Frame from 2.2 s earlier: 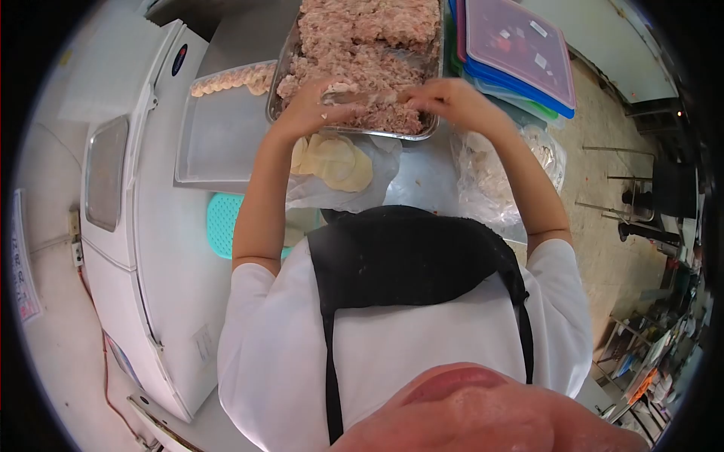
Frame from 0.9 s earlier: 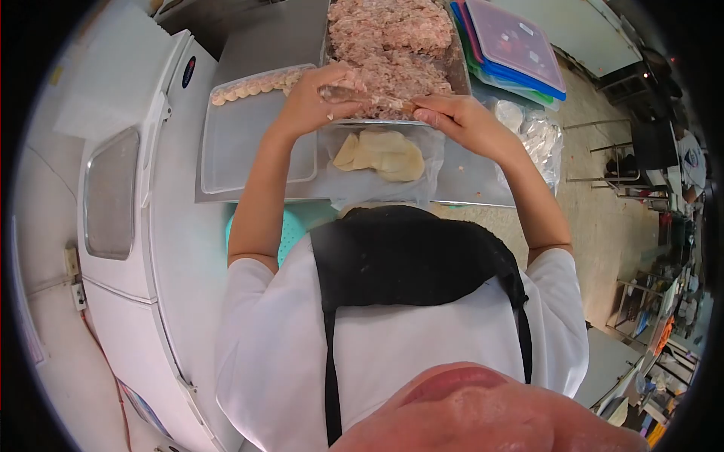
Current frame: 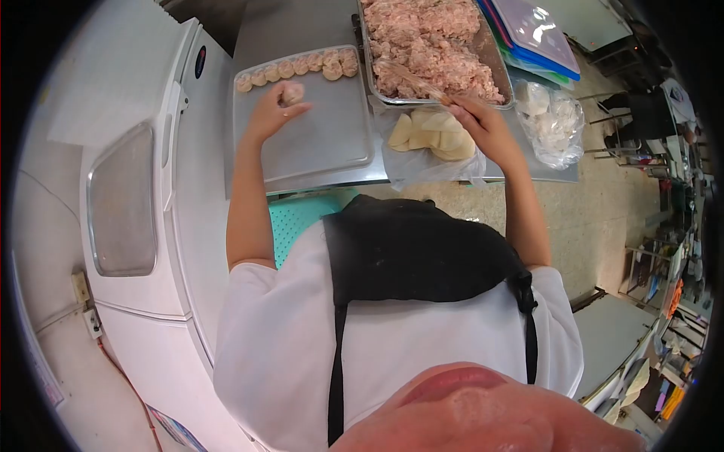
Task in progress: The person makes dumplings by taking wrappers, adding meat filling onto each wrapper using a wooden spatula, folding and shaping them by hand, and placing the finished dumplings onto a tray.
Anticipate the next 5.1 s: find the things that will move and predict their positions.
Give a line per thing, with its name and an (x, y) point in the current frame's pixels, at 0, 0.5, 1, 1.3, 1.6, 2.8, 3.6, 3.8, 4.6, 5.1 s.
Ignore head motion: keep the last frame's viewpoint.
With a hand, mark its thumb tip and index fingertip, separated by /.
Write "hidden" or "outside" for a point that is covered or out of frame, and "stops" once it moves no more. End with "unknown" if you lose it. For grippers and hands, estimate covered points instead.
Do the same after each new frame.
wooden spatula: (428, 94) (480, 103) (492, 90) (490, 97) (484, 77) (460, 88) (443, 75) (430, 98) (451, 61) (487, 42)
dumpling (round wrapper with meat filling): (292, 93) (312, 77) stops
dumpling (round wrapper with meat filling): hidden hidden hidden hidden hidden (420, 130) (420, 123) (412, 115) (387, 78) (447, 45)
left hand: (309, 107)/(297, 89) (319, 81)/(295, 57) (310, 86)/(288, 63) (384, 78)/(374, 62) (447, 127)/(440, 115) (414, 137)/(404, 129) (414, 133)/(415, 114) (410, 117)/(408, 113) (386, 69)/(383, 67) (428, 31)/(444, 27)
right hand: (454, 111)/(450, 100) (499, 134)/(494, 131) (515, 121)/(509, 113) (515, 98)/(518, 99) (500, 75)/(504, 74) (481, 91)/(482, 89) (466, 71)/(469, 72) (454, 97)/(455, 96) (464, 63)/(453, 62) (500, 52)/(481, 61)

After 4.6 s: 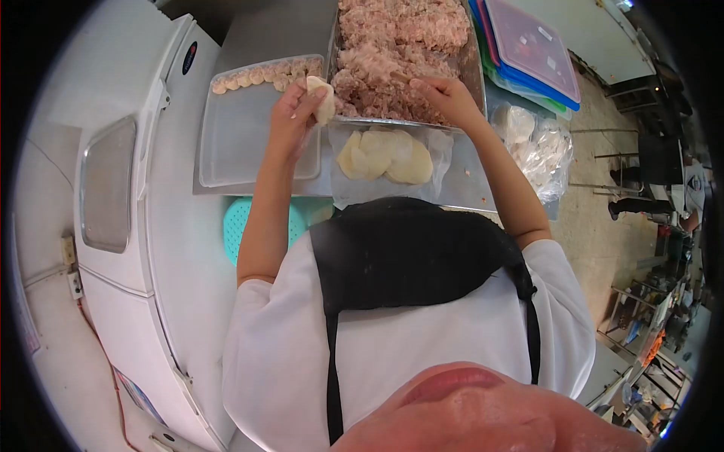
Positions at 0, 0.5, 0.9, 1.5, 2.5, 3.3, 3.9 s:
wooden spatula: (405, 79) (438, 59) (423, 83) (426, 78) (447, 75) (460, 81) (430, 64)
dumpling (round wrapper with meat filling): (321, 99) (391, 63) (390, 62) (389, 68) (400, 69) (414, 80) (366, 61)
left hand: (319, 91)/(321, 87) (366, 48)/(391, 42) (346, 38)/(386, 41) (352, 33)/(381, 37) (424, 81)/(408, 75) (432, 99)/(415, 72) (387, 75)/(366, 24)
right hand: (416, 82)/(409, 80) (451, 71)/(430, 80) (442, 102)/(436, 92) (466, 102)/(461, 87) (483, 94)/(475, 80) (502, 104)/(494, 92) (446, 93)/(447, 79)

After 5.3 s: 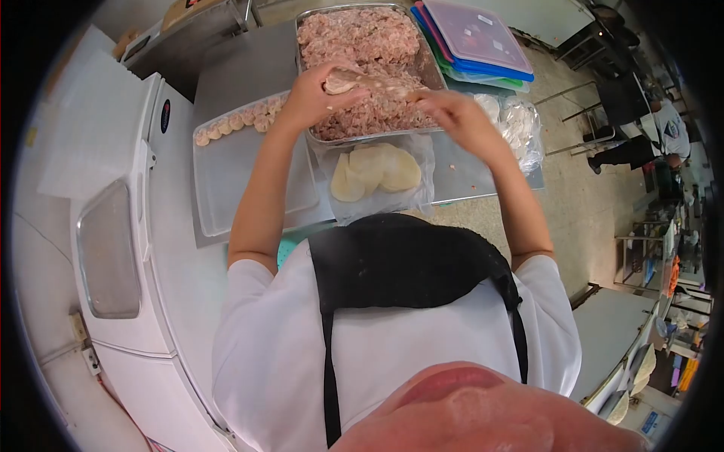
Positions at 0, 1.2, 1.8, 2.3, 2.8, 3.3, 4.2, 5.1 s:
wooden spatula: (379, 86) (442, 131) (405, 124) (401, 106) (391, 123) (388, 126) (357, 132) (389, 79)
dumpling (round wrapper with meat filling): (338, 82) (238, 138) (252, 127) stops
dumpling (round wrapper with meat filling): hidden hidden hidden hidden hidden hidden (383, 162) (369, 73)
left hand: (361, 95)/(353, 71) (249, 143)/(232, 130) (259, 131)/(249, 106) (358, 182)/(352, 170) (395, 160)/(393, 153) (347, 157)/(334, 155) (393, 158)/(388, 152) (337, 62)/(352, 54)
right hand: (421, 111)/(414, 100) (448, 148)/(440, 142) (439, 135)/(437, 129) (428, 97)/(430, 98) (408, 115)/(408, 113) (409, 123)/(413, 124) (378, 132)/(383, 132) (409, 91)/(397, 93)

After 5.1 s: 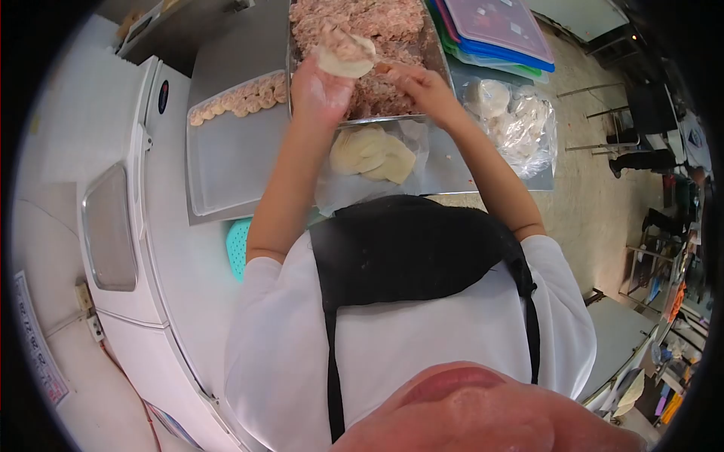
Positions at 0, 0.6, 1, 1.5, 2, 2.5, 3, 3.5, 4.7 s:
wooden spatula: (371, 62) (404, 66) (431, 52) (409, 72) (439, 64) (373, 88) (312, 122) (412, 137) (433, 93)
dumpling (round wrapper with meat filling): (346, 56) (361, 67) (392, 46) (376, 73) (378, 77) (327, 84) (245, 120) (222, 122) (228, 115)
left hand: (307, 47)/(329, 35) (315, 47)/(351, 41) (411, 55)/(383, 22) (390, 80)/(382, 61) (401, 88)/(379, 54) (358, 97)/(345, 80) (268, 132)/(257, 113) (228, 128)/(215, 113) (356, 149)/(351, 144)
right hand: (391, 76)/(382, 77) (448, 90)/(437, 73) (470, 69)/(453, 75) (444, 80)/(431, 70) (470, 78)/(461, 71) (421, 102)/(418, 88) (349, 133)/(349, 116) (423, 160)/(418, 152) (463, 87)/(465, 89)

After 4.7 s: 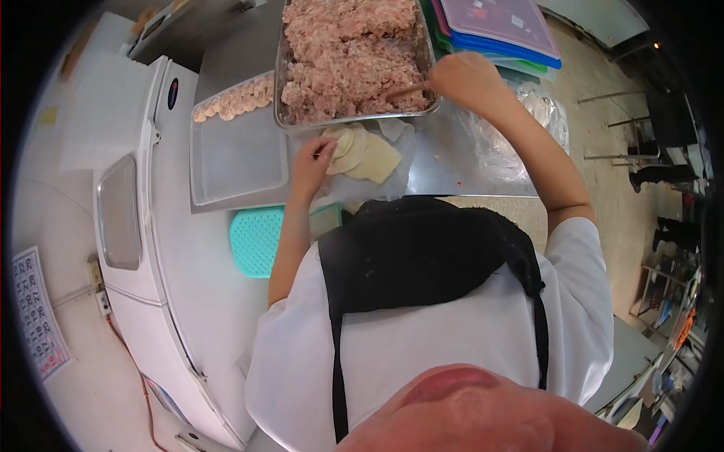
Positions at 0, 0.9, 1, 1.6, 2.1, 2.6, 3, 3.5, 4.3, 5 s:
wooden spatula: (407, 90) (345, 105) (339, 105) (324, 70) (341, 73) (385, 87) (366, 76) (388, 70) (395, 63) (300, 104)
dumpling (round wrapper with meat filling): (338, 142) (321, 136) (321, 140) (315, 64) (322, 75) (327, 82) (331, 74) (340, 75) (333, 89) (276, 110)
left hand: (335, 148)/(332, 143) (310, 131)/(310, 127) (311, 134)/(313, 128) (264, 61)/(300, 44) (284, 62)/(308, 54) (287, 73)/(318, 63) (287, 62)/(321, 53) (366, 86)/(360, 49) (358, 104)/(345, 57) (289, 131)/(281, 90)
right hand: (439, 82)/(443, 84) (365, 99)/(376, 100) (351, 107)/(363, 104) (344, 87)/(344, 87) (375, 93)/(377, 80) (406, 98)/(404, 90) (407, 87)/(405, 75) (429, 72)/(423, 71) (441, 79)/(432, 74) (343, 121)/(345, 109)

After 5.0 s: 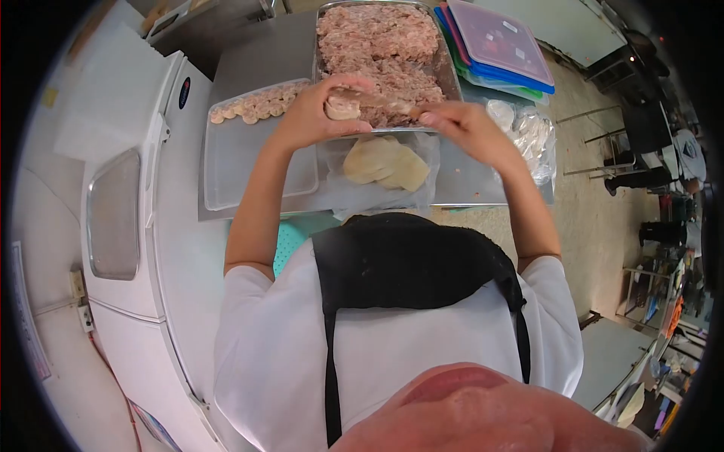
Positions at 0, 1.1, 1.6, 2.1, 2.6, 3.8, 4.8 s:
wooden spatula: (381, 102) (294, 128) (399, 136) (410, 139) (406, 136) (426, 116) (418, 121)
dumpling (round wrapper with meat filling): (343, 106) (275, 123) (239, 131) (240, 117) (242, 114) (243, 113) hidden
left hand: (368, 124)/(364, 85) (286, 140)/(281, 117) (244, 139)/(234, 123) (246, 120)/(227, 101) (238, 124)/(225, 100) (231, 124)/(219, 102) (369, 157)/(364, 157)
right hand: (427, 122)/(419, 113) (340, 143)/(345, 127) (414, 157)/(415, 154) (425, 160)/(423, 157) (422, 154)/(423, 153) (460, 111)/(467, 111) (436, 116)/(437, 114)

